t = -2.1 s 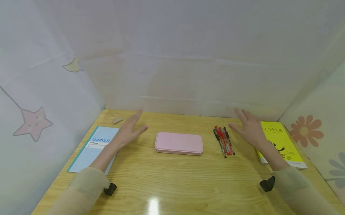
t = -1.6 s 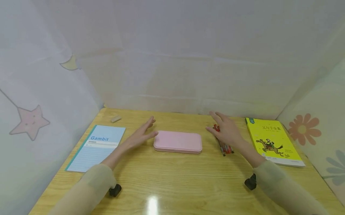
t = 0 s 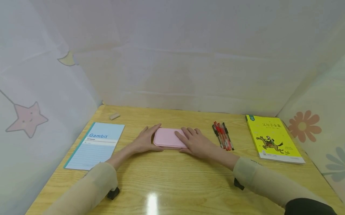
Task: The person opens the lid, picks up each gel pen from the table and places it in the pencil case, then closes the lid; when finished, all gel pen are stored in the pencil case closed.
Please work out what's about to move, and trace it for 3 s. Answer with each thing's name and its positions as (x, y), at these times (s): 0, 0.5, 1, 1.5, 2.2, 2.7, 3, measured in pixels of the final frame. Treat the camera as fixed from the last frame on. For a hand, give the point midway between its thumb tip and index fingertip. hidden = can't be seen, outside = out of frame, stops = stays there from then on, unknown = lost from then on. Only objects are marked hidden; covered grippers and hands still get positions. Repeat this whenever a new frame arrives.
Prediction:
right hand: (173, 141) (173, 141) (173, 141) (173, 141) (174, 137) (177, 123) (180, 117)

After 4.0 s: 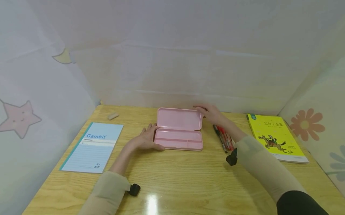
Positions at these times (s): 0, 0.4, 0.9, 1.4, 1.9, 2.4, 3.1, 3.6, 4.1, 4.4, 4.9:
black gel pen: hidden (229, 136) (229, 136) (229, 136) (229, 136) (230, 135) (231, 133) (229, 125) (212, 112) (200, 112) (187, 117)
right hand: (191, 108) (209, 109) (223, 120) (223, 126) (222, 129) (222, 131) (226, 130) (224, 120) (207, 108) (195, 108) (180, 113)

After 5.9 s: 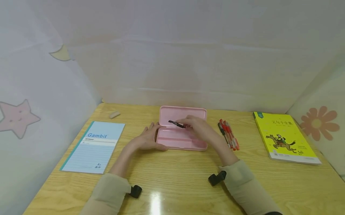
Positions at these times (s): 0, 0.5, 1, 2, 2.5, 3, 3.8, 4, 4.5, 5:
black gel pen: (185, 128) (184, 131) (186, 132) stops
right hand: (176, 126) (176, 131) (177, 131) (184, 124) (202, 120) (225, 120) (225, 129) (225, 130) (226, 131) (229, 129)

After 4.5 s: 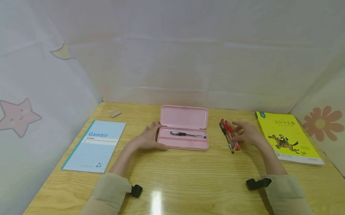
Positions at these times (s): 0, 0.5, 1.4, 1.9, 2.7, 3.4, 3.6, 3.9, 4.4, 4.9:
slim pinkish-red gel pen: (234, 136) (237, 134) (236, 125) (225, 115) (198, 115) (194, 123) (193, 124) (191, 125) (189, 129) (189, 130)
right hand: (227, 130) (231, 129) (229, 119) (219, 110) (191, 110) (185, 119) (184, 120) (182, 123) (181, 128) (181, 130)

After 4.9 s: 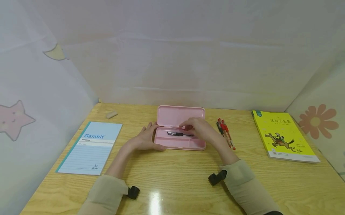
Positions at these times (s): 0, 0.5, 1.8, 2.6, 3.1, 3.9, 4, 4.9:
red capped gel pen: (229, 136) (229, 136) (229, 136) (229, 136) (228, 135) (230, 130) (230, 129) (220, 121)
right hand: (179, 130) (180, 129) (221, 119) (220, 126) (220, 127) (224, 125) (224, 124) (214, 117)

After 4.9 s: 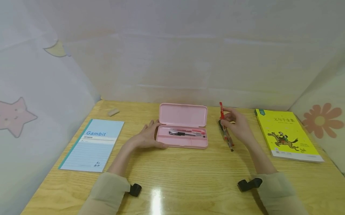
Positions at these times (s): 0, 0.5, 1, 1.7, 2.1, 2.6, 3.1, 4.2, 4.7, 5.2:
red capped gel pen: (223, 120) (205, 114) (192, 115) (188, 123) (187, 126) (187, 129) (187, 131) (187, 134) stops
right hand: (217, 115) (199, 109) (185, 112) (180, 121) (178, 125) (178, 129) (180, 130) (218, 118) (221, 121) (222, 123)

